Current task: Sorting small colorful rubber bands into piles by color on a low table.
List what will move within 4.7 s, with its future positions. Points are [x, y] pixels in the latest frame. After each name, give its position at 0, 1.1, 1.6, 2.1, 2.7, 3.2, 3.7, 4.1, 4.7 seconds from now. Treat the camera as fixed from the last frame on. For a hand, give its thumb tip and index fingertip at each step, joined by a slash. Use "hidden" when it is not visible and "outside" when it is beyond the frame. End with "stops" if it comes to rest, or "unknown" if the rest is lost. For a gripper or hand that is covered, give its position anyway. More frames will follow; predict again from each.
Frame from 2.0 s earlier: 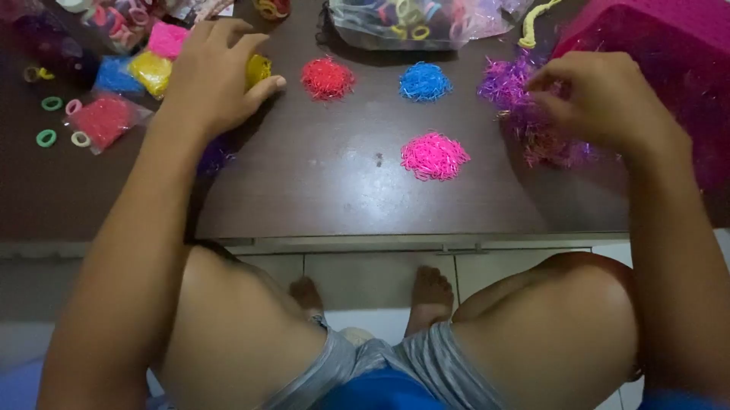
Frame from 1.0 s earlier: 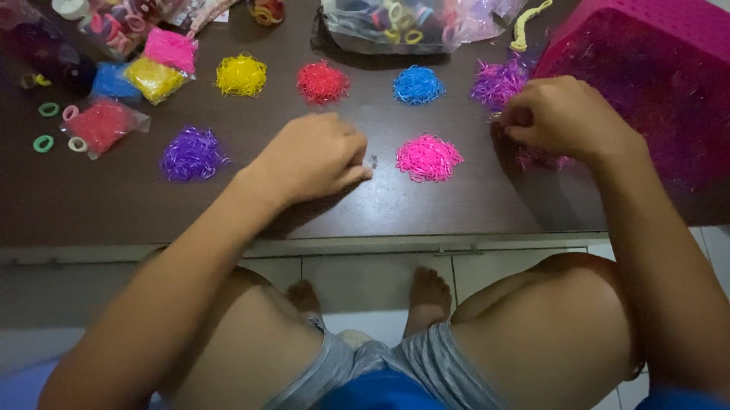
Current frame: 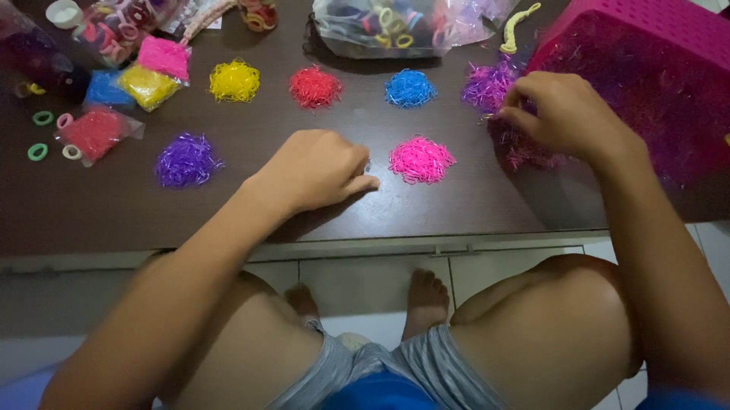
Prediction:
small pink rubber band: [497, 115] [425, 136] [423, 144] [425, 147] hidden hidden hidden hidden hidden
small red rubber band: hidden hidden hidden hidden hidden [495, 114] [342, 90] [364, 101] hidden
left hand: [371, 182]/[346, 169] [409, 142]/[408, 142] [415, 152]/[416, 152] [413, 150]/[416, 151] [394, 147]/[395, 141] [362, 113]/[364, 92] [300, 68]/[301, 40] [357, 131]/[363, 106] [391, 172]/[395, 138]
right hand: [506, 117]/[515, 110] [438, 135]/[437, 135] [429, 141]/[428, 138] [429, 150]/[430, 147] [514, 112]/[519, 99] [502, 117]/[511, 111] [357, 98]/[350, 87] [372, 107]/[361, 86] [479, 84]/[470, 76]

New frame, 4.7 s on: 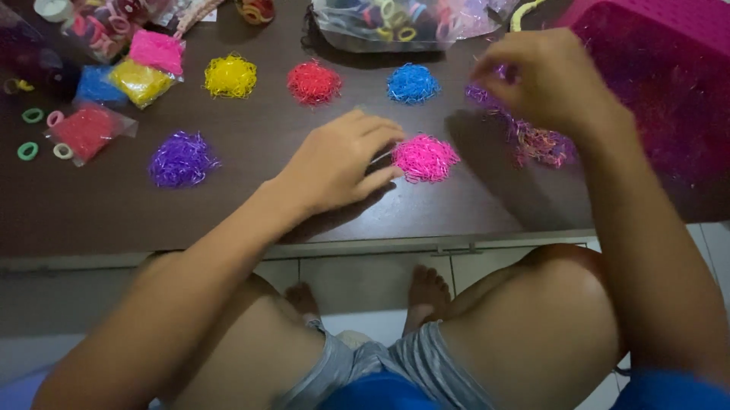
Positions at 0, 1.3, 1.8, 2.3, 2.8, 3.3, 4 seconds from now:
small pink rubber band: hidden hidden hidden hidden hidden [498, 126] [482, 135]
left hand: [394, 171]/[399, 137] [377, 192]/[383, 151] stops
right hand: [484, 82]/[475, 75] [533, 144]/[531, 138] [513, 125]/[513, 119] [508, 139]/[505, 124] [522, 133]/[517, 124] [513, 132]/[509, 128] [501, 140]/[494, 123]

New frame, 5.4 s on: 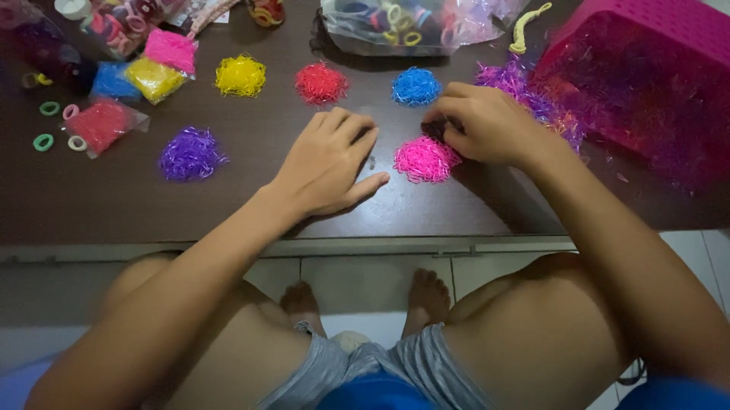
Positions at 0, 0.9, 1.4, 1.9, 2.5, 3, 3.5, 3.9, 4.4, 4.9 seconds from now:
pile of pink rubber bands: [425, 159] [425, 159] [425, 159] [425, 159] [425, 159] [425, 159] [425, 159] [425, 159] [411, 169] [412, 164]
small pink rubber band: hidden hidden hidden hidden hidden [503, 116] [476, 132] [449, 145] hidden hidden
left hand: [386, 175]/[375, 134] [408, 184]/[399, 123] [406, 180]/[401, 127] [403, 182]/[396, 129] [402, 181]/[397, 129] [401, 181]/[398, 129] [400, 182]/[397, 130] [402, 183]/[384, 130] [366, 165]/[375, 116] [362, 169]/[375, 122]
right hand: [447, 131]/[434, 122] [525, 128]/[519, 110] [516, 137]/[516, 127] [521, 117]/[517, 115] [509, 129]/[512, 117] [512, 116]/[520, 113] [488, 136]/[484, 126] [463, 155]/[464, 147] [390, 191]/[384, 146] [392, 188]/[393, 135]

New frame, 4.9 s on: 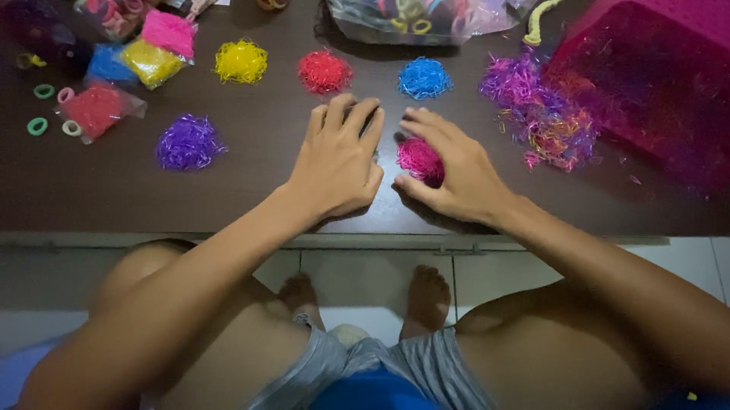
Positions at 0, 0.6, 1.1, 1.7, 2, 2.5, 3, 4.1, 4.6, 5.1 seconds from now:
small purple rubber band: hidden hidden hidden hidden hidden [495, 103] [414, 150] [206, 116] hidden hidden
left hand: [368, 161]/[382, 113] [368, 163]/[382, 114] [375, 162]/[380, 111] [378, 163]/[381, 112] [378, 163]/[381, 113] [376, 162]/[382, 111] [417, 154]/[408, 143] [183, 109]/[192, 103] [309, 155]/[308, 145] [369, 177]/[364, 173]
right hand: [399, 182]/[401, 127] [409, 171]/[418, 126] [528, 113]/[527, 101] [504, 112]/[511, 95] [500, 122]/[512, 111] [504, 108]/[509, 101] [422, 149]/[425, 148] [528, 113]/[519, 93] [544, 133]/[530, 118] [514, 128]/[515, 118]

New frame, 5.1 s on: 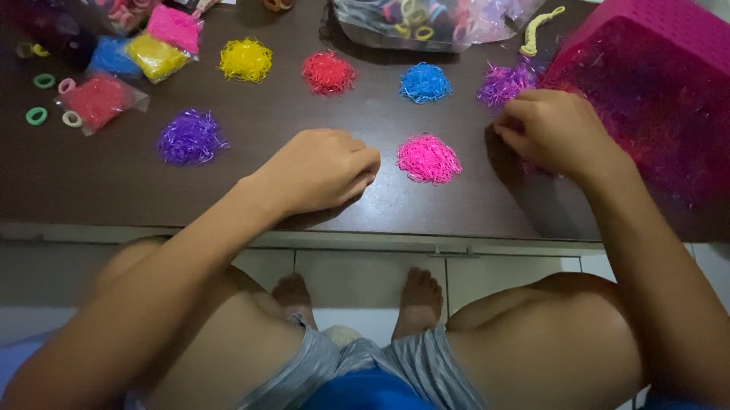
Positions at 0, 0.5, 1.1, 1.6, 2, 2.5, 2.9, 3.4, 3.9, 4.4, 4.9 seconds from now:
small yellow rubber band: [495, 126] [444, 153] [403, 142] [219, 29] [227, 41] hidden hidden hidden hidden hidden hidden
small red rubber band: hidden hidden hidden hidden hidden hidden hidden hidden [512, 107] [441, 127] [376, 89]
left hand: [367, 175]/[361, 171] [396, 168]/[390, 158] [395, 144]/[392, 138] [214, 30]/[205, 21] [217, 44]/[211, 31] [235, 33]/[222, 14] [321, 111]/[305, 102] [342, 166]/[323, 161] [342, 166]/[324, 160] [412, 150]/[410, 125] [369, 91]/[366, 87]
right hand: [509, 131]/[510, 122] [437, 157]/[449, 148] [423, 155]/[416, 143] [441, 155]/[434, 138] [443, 153]/[438, 139] [445, 148]/[445, 137] [530, 106]/[528, 94] [517, 126]/[520, 117] [520, 114]/[523, 107] [452, 132]/[453, 126] [446, 139]/[433, 114]

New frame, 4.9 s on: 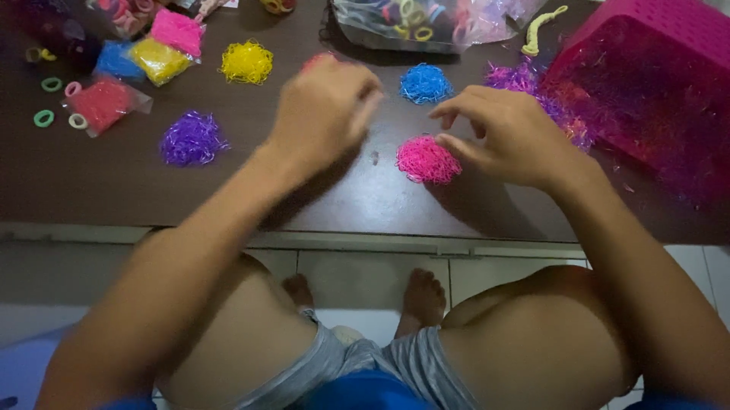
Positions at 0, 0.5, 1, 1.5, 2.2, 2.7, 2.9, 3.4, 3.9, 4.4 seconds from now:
small red rubber band: [380, 91] [323, 56] hidden hidden hidden hidden hidden hidden hidden hidden
small blue rubber band: hidden hidden hidden hidden hidden hidden hidden [505, 128] [464, 76] [459, 56]
left hand: [373, 93]/[370, 89] [316, 59]/[310, 56] [337, 62]/[318, 20] [364, 96]/[346, 39] [367, 94]/[346, 43] stops
right hand: [449, 140]/[437, 115] [453, 142]/[450, 125] [502, 108]/[492, 89] [559, 102]/[541, 92] [511, 122]/[515, 110] [531, 146]/[520, 130] [531, 147]/[520, 133] [516, 132]/[523, 124] [469, 80]/[474, 79] [467, 60]/[460, 60]

